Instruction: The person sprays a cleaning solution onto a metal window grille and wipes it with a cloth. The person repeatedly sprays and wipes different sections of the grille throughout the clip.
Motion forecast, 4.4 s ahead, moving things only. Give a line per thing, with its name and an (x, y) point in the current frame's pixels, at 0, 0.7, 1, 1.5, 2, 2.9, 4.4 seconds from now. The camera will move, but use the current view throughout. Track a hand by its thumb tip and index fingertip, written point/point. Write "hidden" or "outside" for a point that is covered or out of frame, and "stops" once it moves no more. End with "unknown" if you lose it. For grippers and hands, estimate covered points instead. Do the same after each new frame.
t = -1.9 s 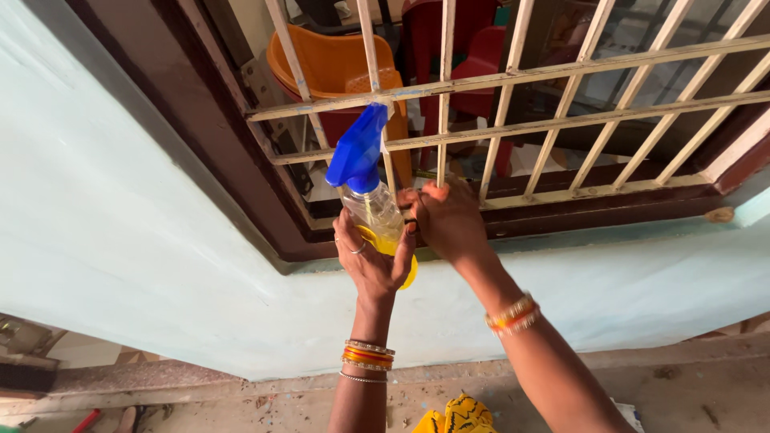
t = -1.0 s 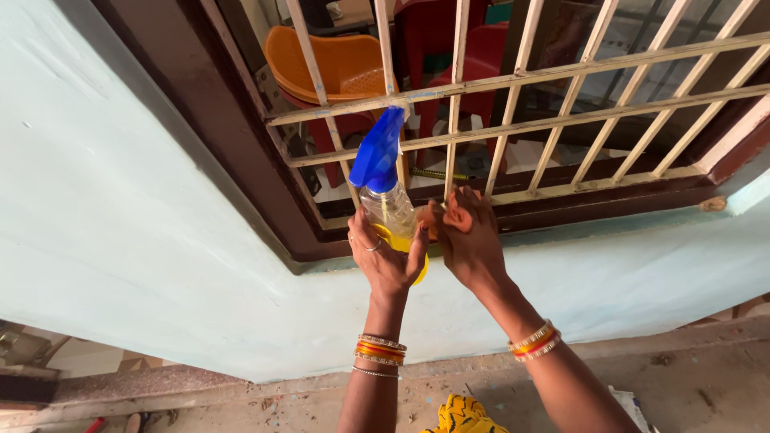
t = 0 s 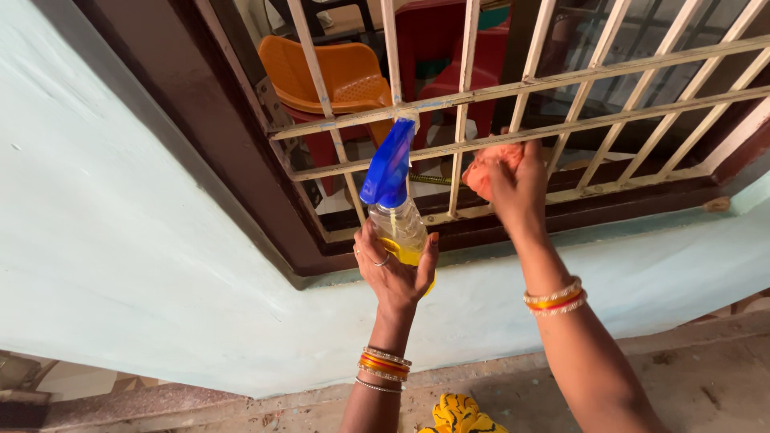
clear spray bottle with blue trigger: (393, 206) (400, 206) (446, 196) (466, 193) stops
orange cleaning cloth: (491, 168) (487, 189) (497, 192) (547, 154) (532, 164) (491, 162) (494, 176)
left hand: (435, 237)/(371, 219) (448, 235)/(381, 214) (490, 226)/(424, 206) (508, 220)/(447, 202) stops
right hand: (492, 159)/(508, 136) (472, 188)/(487, 183) (494, 208)/(501, 188) (537, 181)/(545, 161) (510, 178)/(526, 143) (490, 152)/(503, 129) (484, 177)/(482, 168)

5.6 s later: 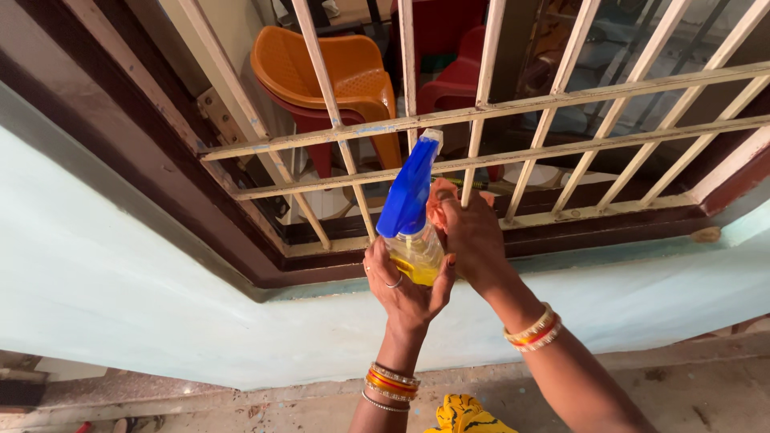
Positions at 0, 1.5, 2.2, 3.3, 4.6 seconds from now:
clear spray bottle with blue trigger: (413, 219) (406, 218) (407, 218) (484, 205) (485, 206)
orange cleaning cloth: (448, 201) (478, 216) (469, 207) (522, 191) (519, 205)
left hand: (452, 255)/(382, 234) (450, 250)/(386, 230) (451, 247)/(385, 231) (522, 244)/(460, 223) (526, 237)/(463, 222)
right hand: (435, 232)/(437, 202) (446, 253)/(451, 222) (446, 239)/(444, 210) (509, 195)/(523, 160) (509, 180)/(498, 165)

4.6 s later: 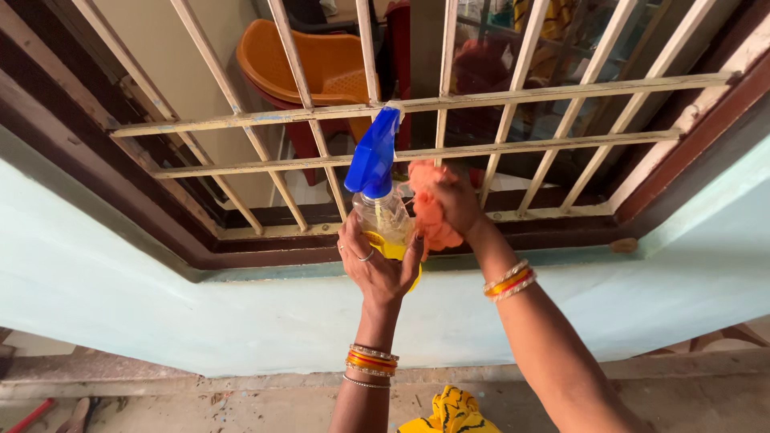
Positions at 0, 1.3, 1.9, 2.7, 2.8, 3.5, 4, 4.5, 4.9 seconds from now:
orange cleaning cloth: (433, 204) (425, 179) (430, 212) (424, 208) (418, 202) (431, 208) (432, 211) stops
right hand: (425, 181)/(417, 166) (422, 179)/(418, 171) (414, 237)/(426, 209) (413, 242)/(411, 205) (407, 228)/(406, 200) (415, 235)/(420, 218) (411, 234)/(415, 217) (412, 242)/(413, 216) (411, 246)/(416, 219)

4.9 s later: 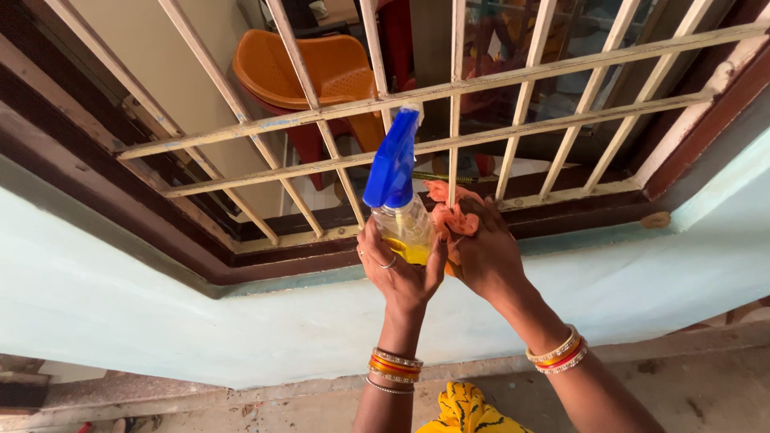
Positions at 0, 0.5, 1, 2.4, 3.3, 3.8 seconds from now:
clear spray bottle with blue trigger: (398, 198) (399, 195) (399, 194) (398, 200) (477, 190) (474, 188)
orange cleaning cloth: (454, 212) (456, 211) (458, 212) (555, 233) (519, 173) (528, 192)
left hand: (441, 235)/(374, 215) (441, 234)/(374, 214) (441, 232)/(375, 213) (444, 232)/(375, 214) (517, 224)/(456, 202) (515, 224)/(454, 202)
right hand: (437, 246)/(438, 216) (438, 246)/(440, 217) (439, 240)/(440, 208) (500, 225)/(523, 183) (509, 176)/(525, 150) (546, 216)/(551, 176)

